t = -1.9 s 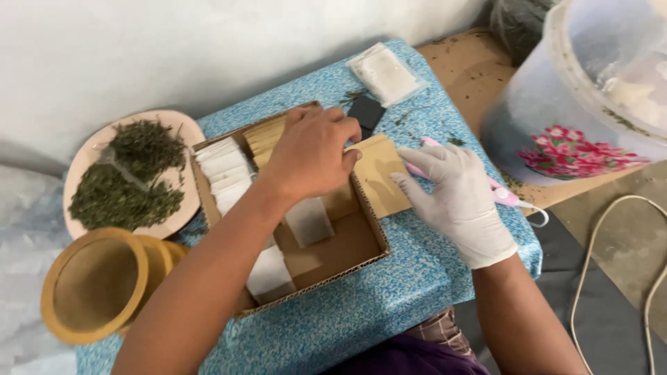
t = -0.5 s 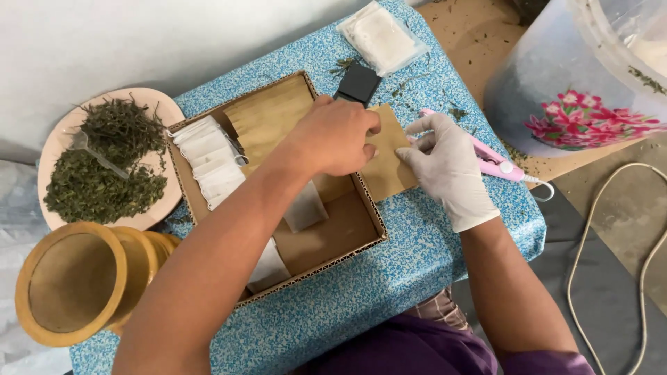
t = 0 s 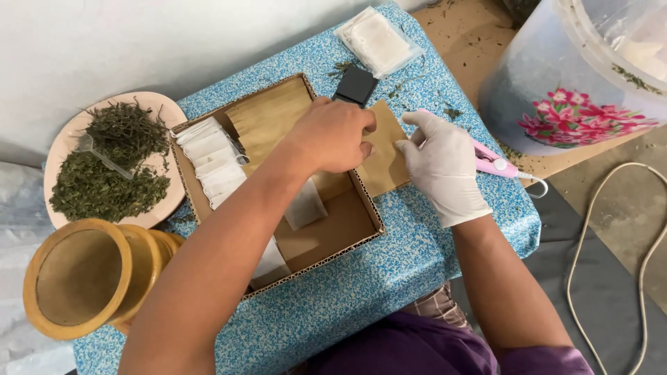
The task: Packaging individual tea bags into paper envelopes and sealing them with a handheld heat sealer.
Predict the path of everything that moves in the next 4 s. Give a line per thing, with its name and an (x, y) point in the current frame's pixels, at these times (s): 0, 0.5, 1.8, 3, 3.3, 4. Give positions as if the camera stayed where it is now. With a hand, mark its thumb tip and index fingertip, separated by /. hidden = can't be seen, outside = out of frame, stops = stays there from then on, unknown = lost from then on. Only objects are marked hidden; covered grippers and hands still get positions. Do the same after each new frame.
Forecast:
brown paper envelope: (384, 150) (376, 113) (241, 146) (235, 165) (240, 160) (246, 156)
left hand: (370, 150)/(368, 133) (372, 125)/(365, 68) (272, 171)/(221, 102) (270, 183)/(230, 133) (269, 179)/(241, 121) (279, 178)/(229, 110)
right hand: (400, 144)/(403, 118) (412, 99)/(411, 69) (250, 137)/(224, 93) (237, 146)/(224, 123) (261, 133)/(235, 93) (265, 154)/(229, 87)

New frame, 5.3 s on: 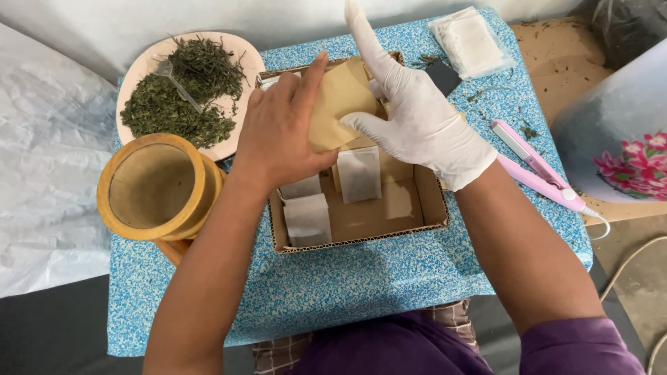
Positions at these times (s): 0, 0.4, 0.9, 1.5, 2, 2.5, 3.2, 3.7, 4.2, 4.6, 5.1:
brown paper envelope: (336, 106) (332, 110) (328, 109) (329, 110) (335, 110) (325, 108) (326, 123) (325, 124) (323, 124) (322, 124) (320, 119)
left hand: (343, 151)/(324, 57) (336, 152)/(327, 70) (340, 151)/(316, 65) (351, 152)/(312, 61) (358, 147)/(316, 61) (345, 148)/(314, 68) (351, 161)/(324, 80) (354, 166)/(323, 83) (348, 162)/(316, 85) stops
right hand: (354, 118)/(356, 10) (350, 126)/(342, 22) (346, 120)/(334, 24) (347, 113)/(335, 27) (347, 108)/(342, 26) (339, 110)/(346, 13) (372, 134)/(338, 19) (361, 128)/(345, 28) (365, 125)/(337, 45) (359, 122)/(328, 56) (342, 142)/(326, 56)

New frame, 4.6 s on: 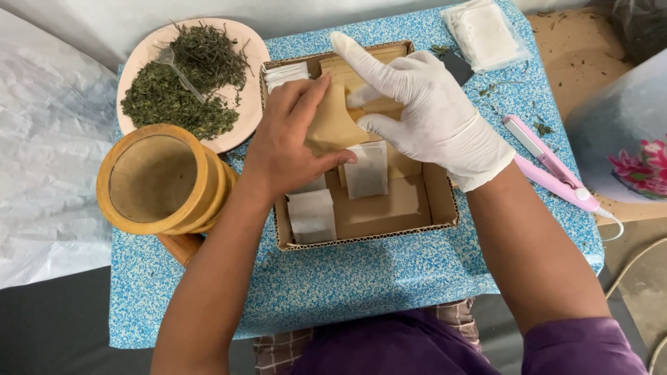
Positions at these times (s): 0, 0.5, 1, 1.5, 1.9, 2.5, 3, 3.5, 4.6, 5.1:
white tea bag: (367, 170) (367, 170) (367, 170) (367, 170) (367, 170) (367, 170) (365, 173) (371, 142) (374, 90) (368, 89)
left hand: (357, 159)/(327, 76) (360, 156)/(325, 75) (355, 151)/(314, 66) (360, 152)/(321, 70) (360, 148)/(314, 63) (357, 158)/(320, 78) (359, 178)/(330, 81) (362, 171)/(338, 107) (359, 170)/(321, 84) (361, 178)/(328, 86)
right hand: (369, 116)/(339, 44) (351, 136)/(336, 45) (357, 111)/(355, 24) (348, 114)/(354, 14) (358, 111)/(350, 18) (366, 105)/(365, 24) (364, 165)/(378, 106) (375, 121)/(378, 110) (386, 98)/(382, 64) (375, 100)/(370, 68)

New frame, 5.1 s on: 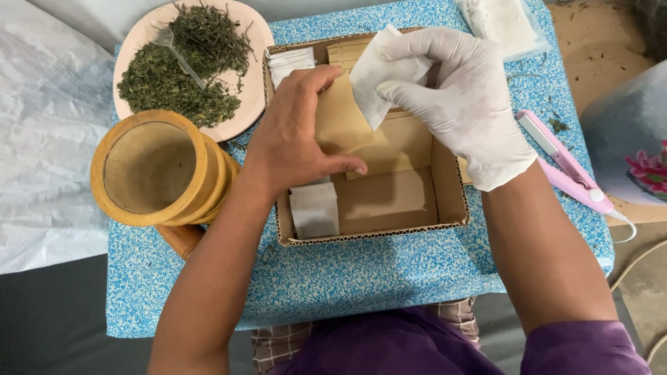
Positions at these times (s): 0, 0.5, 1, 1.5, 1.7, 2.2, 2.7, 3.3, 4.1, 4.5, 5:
brown paper envelope: (338, 118) (336, 115) (337, 115) (337, 114) (338, 114) (335, 112) (340, 108) (340, 108) (337, 101) (334, 98) (352, 131)
white tea bag: (384, 77) (382, 75) (373, 81) (362, 93) (362, 94) (357, 96) (364, 95) hidden hidden hidden hidden
left hand: (369, 173)/(337, 73) (369, 166)/(333, 72) (371, 168)/(332, 69) (370, 168)/(332, 68) (370, 167)/(333, 69) (371, 170)/(334, 70) (359, 152)/(336, 72) (363, 153)/(333, 80) (357, 144)/(322, 71) (357, 139)/(318, 70) (364, 152)/(328, 65)
right hand: (388, 90)/(384, 54) (383, 89)/(389, 53) (369, 111)/(368, 81) (369, 99)/(367, 82) (376, 93)/(366, 78) (353, 129)/(358, 35) (365, 114)/(371, 21) (355, 130)/(369, 21) (355, 110)/(366, 11) (348, 115)/(356, 5) (375, 116)/(355, 20)

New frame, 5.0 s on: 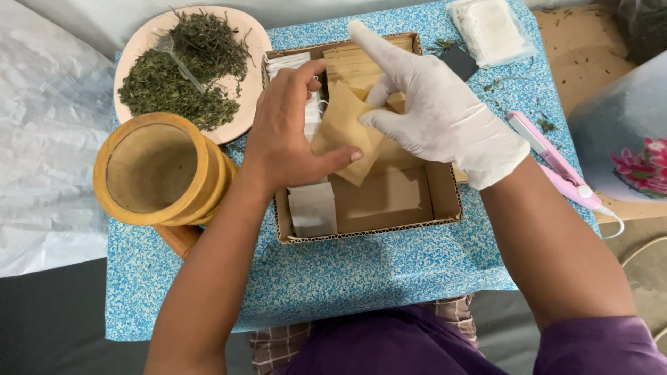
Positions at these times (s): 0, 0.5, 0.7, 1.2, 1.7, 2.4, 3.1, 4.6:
brown paper envelope: (349, 131) (373, 139) (378, 146) (402, 160) (402, 160) (402, 160) (402, 160) (356, 132)
pink handheld heat sealer: (550, 162) (550, 162) (550, 162) (550, 162) (544, 150) (539, 140) (513, 80) (372, 98)
left hand: (361, 150)/(326, 67) (356, 163)/(335, 139) (358, 158)/(338, 147) (364, 156)/(338, 135) (526, 177)/(521, 82) (570, 206)/(529, 130) (395, 142)/(375, 87) (345, 131)/(312, 94)
right hand: (371, 116)/(351, 25) (409, 115)/(339, 68) (406, 116)/(344, 64) (418, 109)/(405, 63) (511, 132)/(528, 81) (511, 164)/(536, 118) (496, 109)/(494, 91) (379, 118)/(371, 89)

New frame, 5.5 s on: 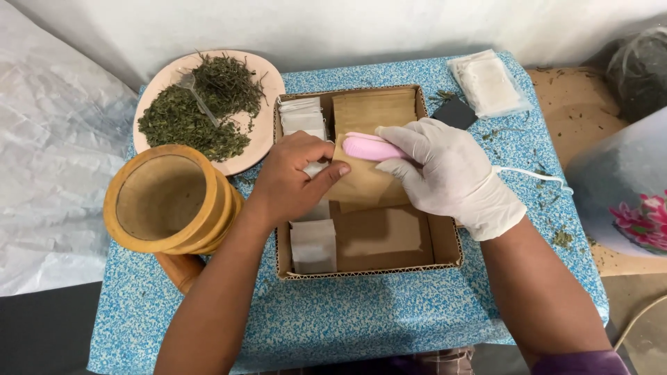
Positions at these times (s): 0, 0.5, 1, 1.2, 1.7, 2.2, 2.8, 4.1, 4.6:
pink handheld heat sealer: (384, 149) (380, 152) (377, 161) (381, 150) (383, 156) (369, 143) (368, 146) (374, 139) (373, 145)
left hand: (347, 164)/(337, 169) (348, 162)/(340, 171) (353, 172)/(334, 176) (355, 165)/(343, 159) (382, 170)/(381, 141) (372, 157)/(365, 130) (382, 168)/(358, 134) (376, 162)/(369, 129) (353, 162)/(361, 134)
right hand: (380, 160)/(375, 137) (378, 165)/(374, 138) (376, 165)/(368, 157) (382, 157)/(372, 153) (385, 161)/(373, 154) (405, 151)/(374, 119) (391, 157)/(372, 123) (414, 156)/(381, 118) (411, 163)/(373, 126)

